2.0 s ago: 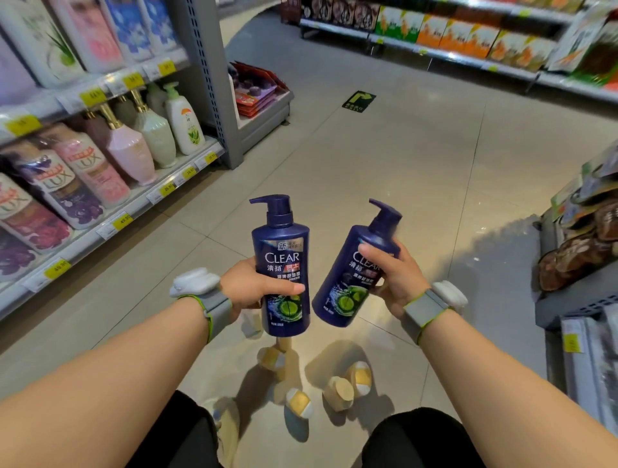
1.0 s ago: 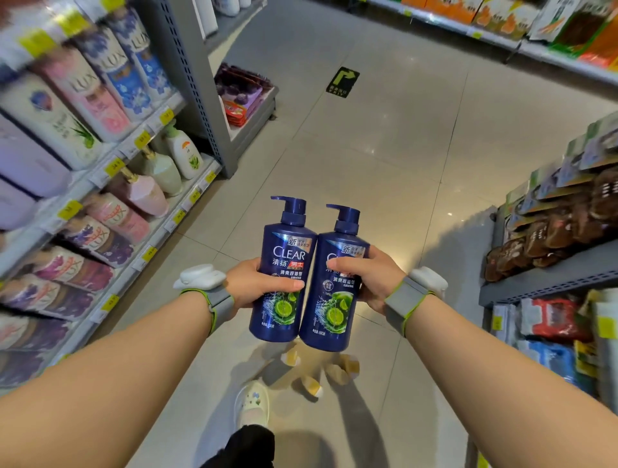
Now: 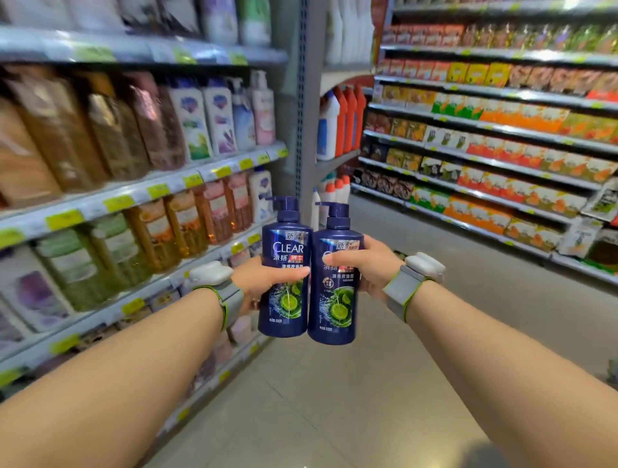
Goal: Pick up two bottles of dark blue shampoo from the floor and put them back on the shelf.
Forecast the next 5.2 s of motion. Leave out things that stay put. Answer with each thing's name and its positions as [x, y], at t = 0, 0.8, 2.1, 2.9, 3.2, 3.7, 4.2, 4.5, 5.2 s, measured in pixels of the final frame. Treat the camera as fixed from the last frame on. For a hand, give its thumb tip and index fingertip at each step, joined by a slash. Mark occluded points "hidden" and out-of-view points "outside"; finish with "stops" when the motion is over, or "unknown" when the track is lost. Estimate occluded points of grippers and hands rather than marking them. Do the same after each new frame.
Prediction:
dark blue CLEAR pump shampoo bottle: [286, 275] outside hidden hidden hidden hidden hidden hidden hidden
dark blue CLEAR pump shampoo bottle: [335, 283] [154, 388] hidden hidden hidden hidden hidden hidden hidden
left hand: [310, 271]/[299, 264] [40, 439]/[2, 409] unknown
right hand: [322, 260]/[325, 242] [81, 380]/[67, 351] unknown

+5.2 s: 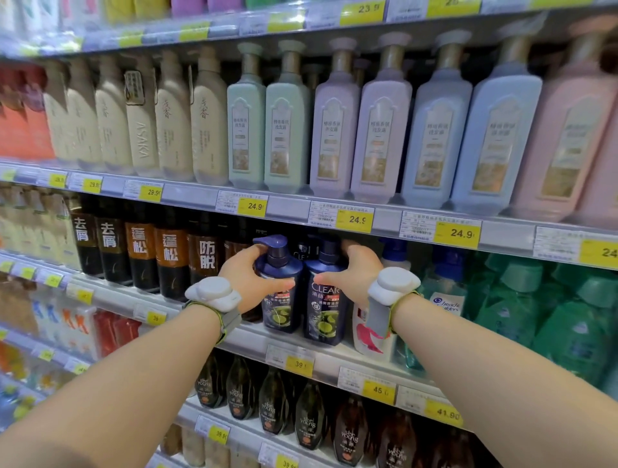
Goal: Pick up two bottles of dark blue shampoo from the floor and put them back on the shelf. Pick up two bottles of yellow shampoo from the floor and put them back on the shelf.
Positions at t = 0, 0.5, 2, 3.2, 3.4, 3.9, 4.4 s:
left hand: [291, 280]/[283, 253] [298, 264]/[280, 250] [292, 259]/[275, 239] outside unknown
right hand: [315, 276]/[327, 260] [312, 244]/[338, 236] [303, 265]/[344, 237] unknown

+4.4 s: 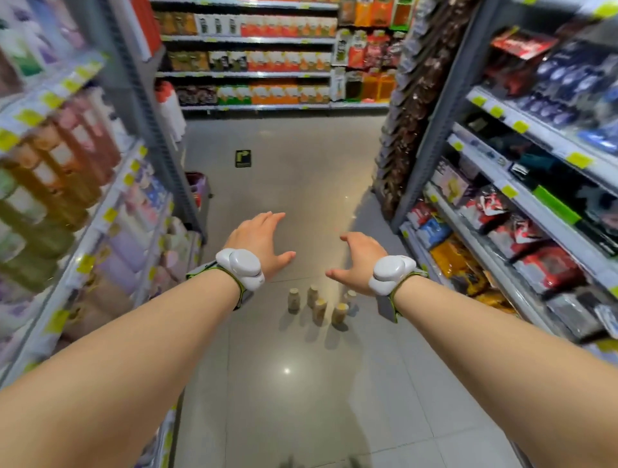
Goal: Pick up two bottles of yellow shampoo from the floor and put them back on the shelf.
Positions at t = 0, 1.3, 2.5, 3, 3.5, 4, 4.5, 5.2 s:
left hand: [297, 248]/[284, 208] [322, 219]/[316, 205] [328, 287]/[324, 283] [321, 305]/[320, 296] [322, 303]/[322, 297] [321, 311]/[319, 302] [325, 308]/[322, 305] [331, 293]/[330, 298]
right hand: [325, 268]/[343, 233] [355, 227]/[369, 221] [340, 294]/[348, 289] [338, 314]/[337, 302] [334, 310]/[338, 303] [333, 316]/[338, 309] [331, 315]/[331, 313] [334, 300]/[333, 300]

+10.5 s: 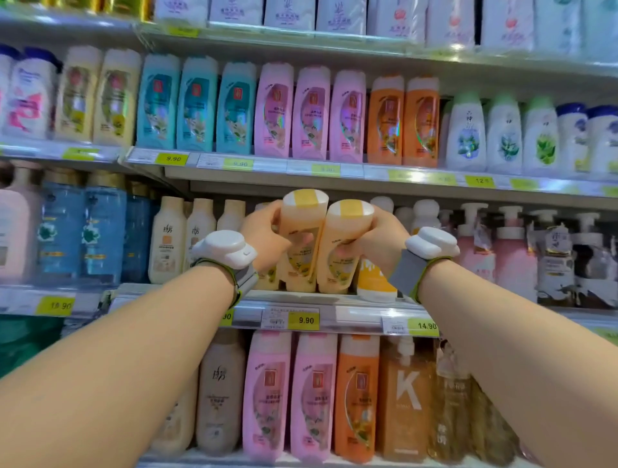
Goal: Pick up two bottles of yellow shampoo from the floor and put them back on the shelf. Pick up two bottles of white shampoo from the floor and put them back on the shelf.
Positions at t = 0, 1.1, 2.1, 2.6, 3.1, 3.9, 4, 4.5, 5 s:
yellow shampoo bottle: [300, 240] [304, 251] stops
left hand: [312, 237]/[300, 208] [318, 246]/[306, 248] [325, 254]/[316, 256] [322, 254]/[314, 255] [321, 245]/[288, 232] [280, 299]/[273, 249] [265, 321]/[265, 266] outside/[293, 442] unknown
right hand: [335, 253]/[335, 217] [332, 202]/[342, 198] [342, 201]/[334, 198] [340, 209]/[334, 199] [338, 231]/[352, 193] [341, 282]/[367, 232] [334, 302]/[365, 248] outside unknown

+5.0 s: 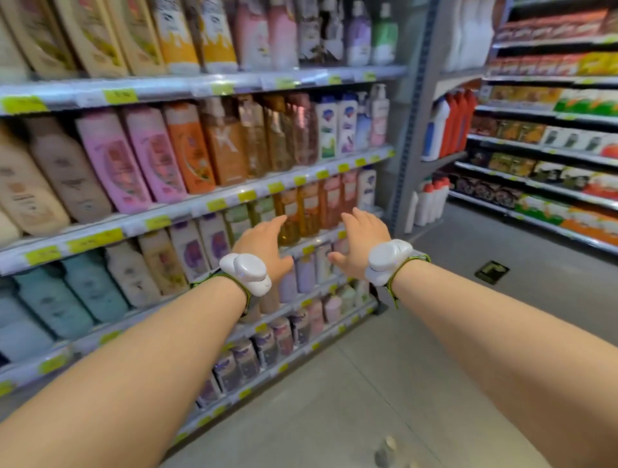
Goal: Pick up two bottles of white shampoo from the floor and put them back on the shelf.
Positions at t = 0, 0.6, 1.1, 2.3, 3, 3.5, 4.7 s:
left hand: [292, 253]/[285, 210] [439, 337]/[431, 293] [442, 361]/[441, 327] outside outside outside outside
right hand: [325, 251]/[344, 212] [482, 351]/[501, 325] [489, 377]/[517, 367] outside outside outside outside

